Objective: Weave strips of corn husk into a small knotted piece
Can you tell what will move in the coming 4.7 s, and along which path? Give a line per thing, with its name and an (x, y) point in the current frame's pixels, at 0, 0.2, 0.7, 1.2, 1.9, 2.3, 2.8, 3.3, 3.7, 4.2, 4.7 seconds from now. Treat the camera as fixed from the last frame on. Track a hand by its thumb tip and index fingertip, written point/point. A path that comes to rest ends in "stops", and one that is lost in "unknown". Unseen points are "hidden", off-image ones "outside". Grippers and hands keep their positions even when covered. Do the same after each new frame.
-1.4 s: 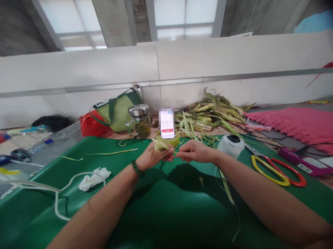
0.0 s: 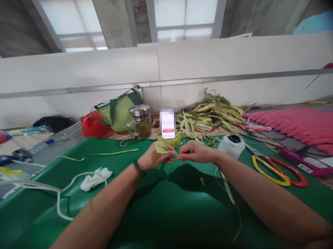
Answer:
pale green woven corn husk piece: (167, 149) (167, 147) (167, 148) (173, 150) (174, 149) (172, 148) (173, 148) (171, 144) (171, 145) (171, 145) (168, 143)
left hand: (180, 154)/(175, 154) (177, 148)/(173, 152) (178, 154)/(173, 154) (182, 157)/(177, 159) (179, 148)/(177, 151) (178, 149)/(175, 151) (181, 150)/(177, 154) (177, 143)/(176, 148) (174, 142)/(175, 143) (178, 146)/(173, 149) (174, 143)/(176, 145)
right hand: (176, 159)/(186, 162) (176, 157)/(185, 161) (176, 157)/(184, 160) (174, 148)/(178, 152) (179, 143)/(184, 147) (181, 144)/(187, 148) (176, 152)/(178, 154) (180, 147)/(182, 152) (173, 150)/(176, 156) (175, 150)/(187, 151) (184, 129)/(183, 145)

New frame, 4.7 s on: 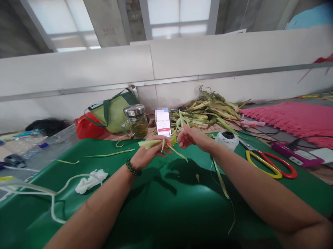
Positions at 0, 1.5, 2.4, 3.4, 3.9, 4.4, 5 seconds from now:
pale green woven corn husk piece: (163, 142) (171, 153) (166, 144) (164, 154) (166, 148) (164, 146) (163, 146)
left hand: (169, 142)/(171, 144) (177, 153)/(177, 154) (169, 145)/(166, 141) (179, 154)/(173, 149) (177, 149)/(174, 147) (174, 144)/(173, 144) (174, 144)/(173, 143)
right hand: (179, 128)/(178, 144) (180, 143)/(177, 145) (180, 143)/(181, 148) (178, 149)/(181, 150) (180, 149)/(183, 150) (180, 151)/(183, 151) (174, 148)/(174, 149)

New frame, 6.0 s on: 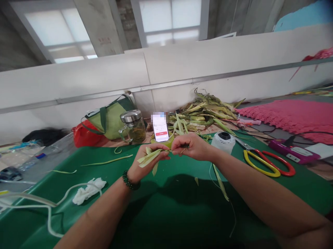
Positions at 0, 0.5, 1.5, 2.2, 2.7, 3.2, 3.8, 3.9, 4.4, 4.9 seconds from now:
pale green woven corn husk piece: (158, 153) (158, 150) (158, 148) (159, 147) (159, 146) (158, 150) stops
left hand: (171, 153)/(169, 150) (169, 148)/(168, 149) (168, 147)/(170, 147) (169, 146)/(170, 149) (167, 144)/(166, 145) (172, 152)/(169, 152) (169, 155)/(165, 153) (167, 155)/(167, 153) (171, 152)/(167, 150) (170, 154)/(168, 154)

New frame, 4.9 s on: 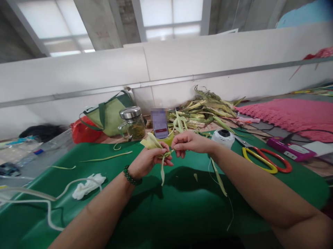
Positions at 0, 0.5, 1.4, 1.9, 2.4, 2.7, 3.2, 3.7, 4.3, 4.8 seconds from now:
pale green woven corn husk piece: (159, 148) (160, 142) (166, 150) (169, 159) (164, 159) (167, 164) (164, 151) (164, 154) (167, 153) (167, 151)
left hand: (169, 150)/(168, 150) (166, 142)/(166, 132) (173, 152)/(171, 148) (176, 160)/(173, 159) (170, 159)/(170, 160) (174, 165)/(173, 167) (164, 151)/(165, 155) (170, 155)/(167, 157) (173, 154)/(169, 155) (171, 149)/(167, 152)
right hand: (173, 149)/(173, 151) (171, 135)/(174, 142) (173, 150)/(178, 154) (172, 157)/(180, 161) (176, 153)/(186, 159) (172, 155)/(184, 159) (171, 142)/(169, 151) (174, 154)/(183, 158) (170, 157)/(175, 159) (167, 155)/(177, 155)

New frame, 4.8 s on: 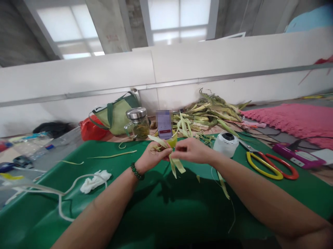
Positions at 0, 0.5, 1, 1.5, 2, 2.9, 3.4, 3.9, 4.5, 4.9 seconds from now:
pale green woven corn husk piece: (171, 151) (170, 159) (170, 161) (169, 147) (170, 150) (167, 146) (168, 146) (168, 144) (171, 141) (171, 142)
left hand: (175, 150)/(171, 152) (174, 162)/(174, 162) (178, 166)/(174, 167) (174, 147)/(169, 149) (175, 153)/(170, 155) (173, 148)/(170, 149) (177, 152)/(174, 155) (174, 150)/(172, 148) (172, 144)/(173, 144) (175, 147)/(171, 145)
right hand: (171, 155)/(181, 155) (179, 164)/(194, 162) (181, 158)/(187, 161) (170, 156)/(182, 156) (175, 154)/(183, 160) (172, 152)/(179, 159) (172, 151)/(176, 159) (174, 149)/(177, 154) (174, 139)/(176, 145) (171, 141)/(171, 145)

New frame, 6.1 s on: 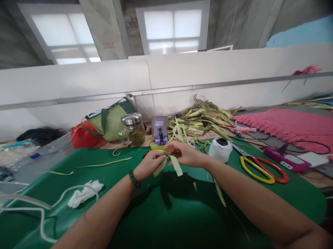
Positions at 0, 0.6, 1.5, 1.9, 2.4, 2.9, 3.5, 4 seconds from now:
pale green woven corn husk piece: (168, 155) (166, 153) (163, 150) (165, 153) (163, 153) (170, 163) (161, 156) (164, 155)
left hand: (170, 156)/(160, 165) (175, 158)/(172, 157) (169, 150)/(166, 155) (173, 153)/(168, 158) (171, 151)/(167, 159) (178, 165)/(177, 173) (167, 145)/(162, 159) (170, 155)/(170, 156)
right hand: (168, 163)/(166, 153) (169, 150)/(175, 156) (170, 154)/(175, 155) (171, 155)/(174, 156) (175, 153)/(179, 155) (168, 155)/(171, 155) (165, 160)/(165, 162) (171, 154)/(167, 157)

